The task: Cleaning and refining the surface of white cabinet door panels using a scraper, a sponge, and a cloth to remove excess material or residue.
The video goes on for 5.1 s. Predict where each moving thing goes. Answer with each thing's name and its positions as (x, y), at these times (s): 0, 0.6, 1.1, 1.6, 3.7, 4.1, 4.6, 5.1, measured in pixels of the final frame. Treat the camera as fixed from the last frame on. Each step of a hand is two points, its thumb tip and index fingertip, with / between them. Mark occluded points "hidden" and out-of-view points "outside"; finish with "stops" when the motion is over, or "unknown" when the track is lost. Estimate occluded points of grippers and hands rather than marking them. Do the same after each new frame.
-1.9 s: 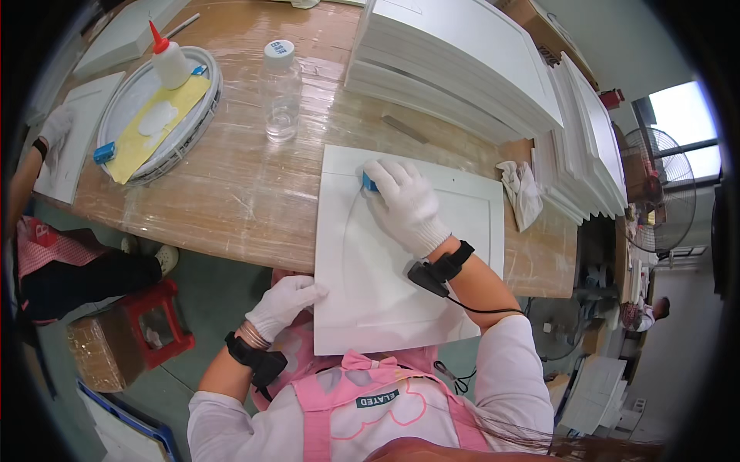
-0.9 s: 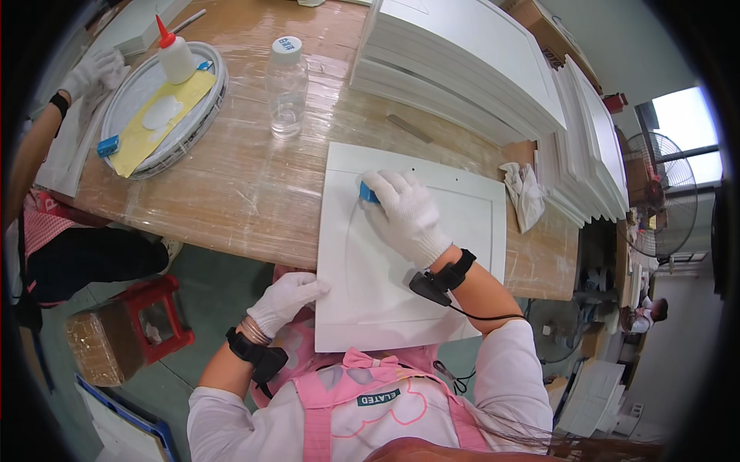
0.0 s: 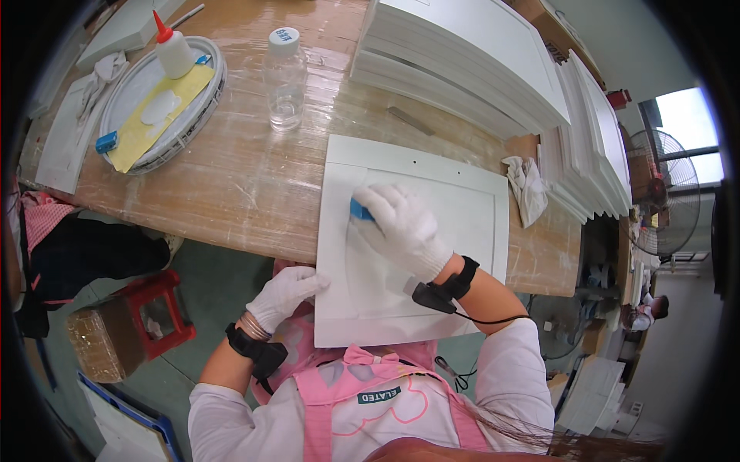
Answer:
small blue sponge: (361, 208) (364, 199) (354, 238) (359, 213) (353, 286) (350, 275) (352, 287) (348, 226)
right hand: (369, 217)/(363, 191) (371, 210)/(364, 184) (364, 252)/(351, 224) (365, 229)/(357, 200) (362, 289)/(347, 266) (361, 289)/(346, 267) (367, 299)/(351, 277) (357, 239)/(348, 214)

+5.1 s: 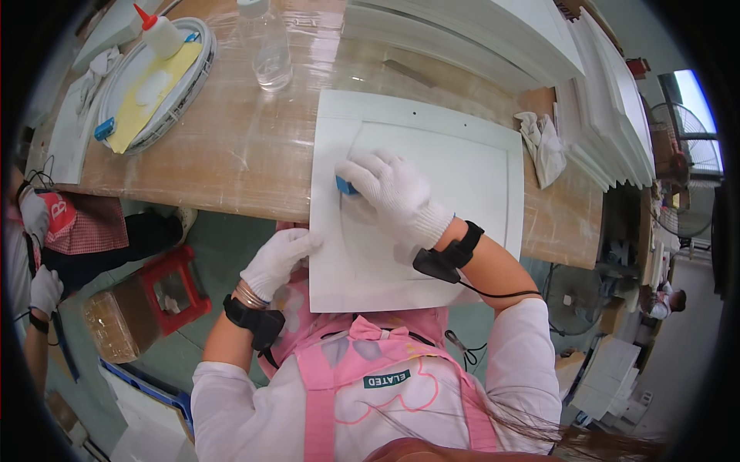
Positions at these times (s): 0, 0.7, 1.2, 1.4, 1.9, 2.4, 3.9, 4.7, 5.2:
white cabinet door panel: (417, 202) (418, 199) (419, 203) (419, 203) (419, 203) (427, 202) (505, 86) (411, 212) (409, 210)
small blue sponge: (346, 184) (372, 128) (363, 140) (296, 194) (157, 127) (140, 115) (153, 110) stops
left hand: (316, 236)/(325, 244) (321, 234)/(326, 247) (282, 213)/(282, 194) (301, 219)/(281, 165) (172, 128)/(155, 127) (145, 107)/(137, 108) (263, 10)/outside (271, 139)/(281, 136) (294, 153)/(297, 161)
right hand: (356, 197)/(343, 169) (378, 136)/(370, 113) (385, 120)/(344, 149) (319, 167)/(293, 213) (414, 194)/(390, 205) (517, 216)/(499, 215) (556, 199)/(546, 184) (502, 242)/(496, 254) (429, 85)/(429, 88)

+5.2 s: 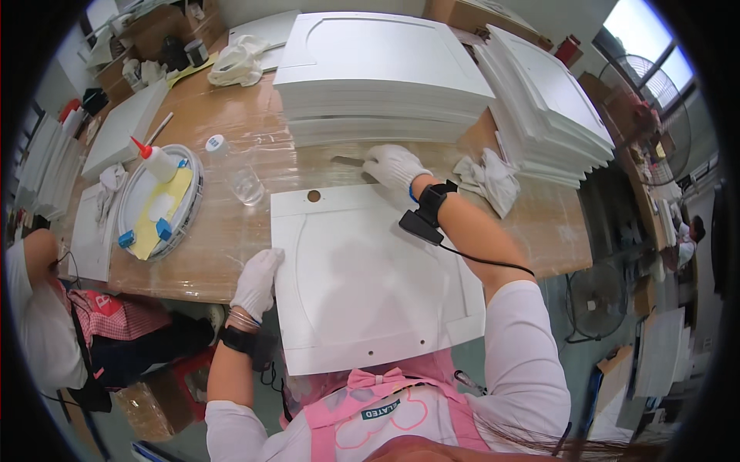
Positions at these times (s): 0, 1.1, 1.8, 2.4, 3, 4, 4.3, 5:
white cabinet door panel: (377, 275) (362, 263) stops
metal scraper blade: (354, 162) (350, 162) (324, 289) (321, 325) stops
left hand: (276, 249)/(282, 255) (279, 251)/(285, 261) (253, 281)/(261, 280) (295, 340)/(310, 342) stops
right hand: (367, 166)/(371, 167) (360, 164)/(364, 159) (348, 288)/(339, 284) (347, 322)/(318, 312) (342, 327)/(317, 322) (349, 320)/(321, 313) (345, 327)/(325, 316) (342, 326)/(322, 316)

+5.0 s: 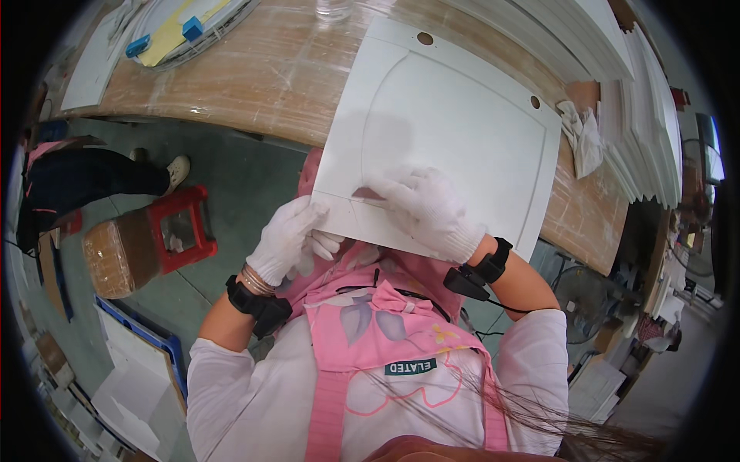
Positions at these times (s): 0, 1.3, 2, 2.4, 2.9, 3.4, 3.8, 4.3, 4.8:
white cabinet door panel: (439, 144) (442, 140) (437, 133) (437, 133) (436, 127) (443, 133) (442, 133) (445, 135) (444, 139)
metal scraper blade: (372, 194) (390, 157) (371, 136) (366, 152) (409, 182) (387, 207) (385, 208) (379, 202) (375, 206)
left hand: (321, 202)/(333, 210) (330, 195)/(321, 173) (329, 203)/(332, 194) (330, 204)/(331, 197) (322, 200)/(329, 196) (321, 186)/(329, 187) (319, 182)/(330, 188) (320, 182)/(329, 185) (319, 184)/(326, 183)
right hand: (390, 206)/(372, 184) (410, 167)/(393, 144) (396, 156)/(371, 126) (393, 158)/(369, 131) (425, 190)/(409, 162) (415, 224)/(394, 197) (408, 221)/(392, 197) (404, 218)/(388, 192) (396, 219)/(379, 200)

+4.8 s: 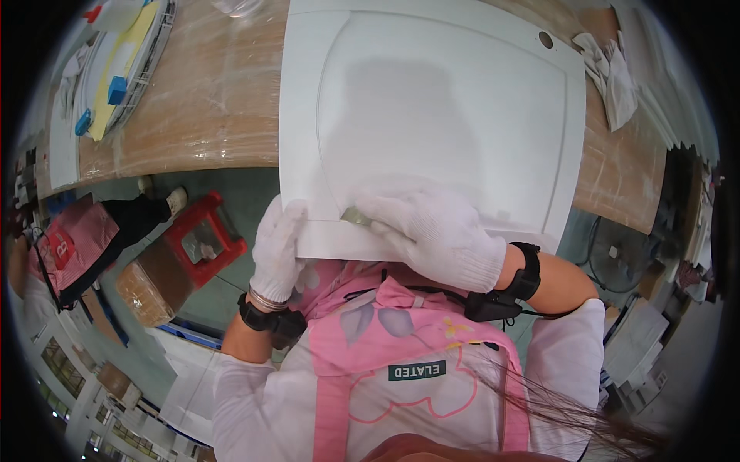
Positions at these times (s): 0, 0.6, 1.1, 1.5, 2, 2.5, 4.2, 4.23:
right hand: (387, 228)/(364, 208) (387, 232)/(362, 211) (387, 224)/(368, 197) (387, 225)/(382, 211) (385, 232)/(367, 215) stops

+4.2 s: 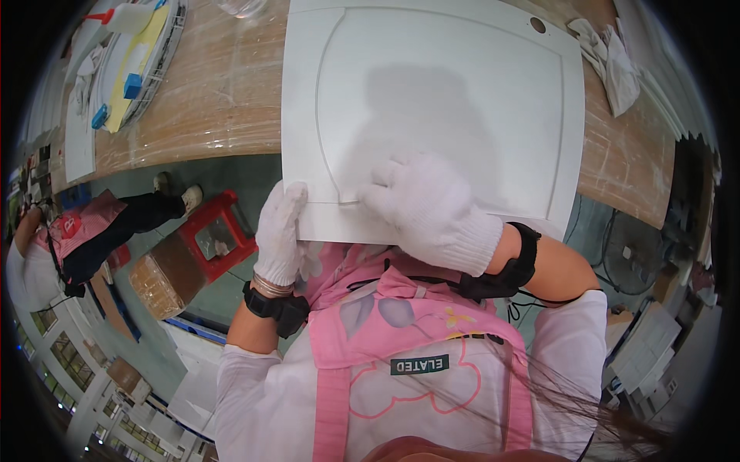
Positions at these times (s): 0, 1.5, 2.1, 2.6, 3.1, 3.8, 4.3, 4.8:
metal scraper blade: (353, 203) (395, 201) (366, 207) (364, 201) (363, 201) (376, 188) (469, 144) (277, 249)
left hand: (295, 184)/(309, 179) (308, 195)/(313, 184) (303, 190)/(318, 185) (307, 204)/(314, 182) (307, 206)/(308, 187) (307, 197)/(305, 173) (229, 181)/(214, 153) (121, 126)/(139, 108)
right hand: (386, 214)/(369, 199) (412, 204)/(400, 192) (388, 210)/(373, 199) (399, 215)/(364, 191) (392, 218)/(365, 194) (400, 195)/(377, 172) (486, 153)/(467, 136) (300, 255)/(269, 242)

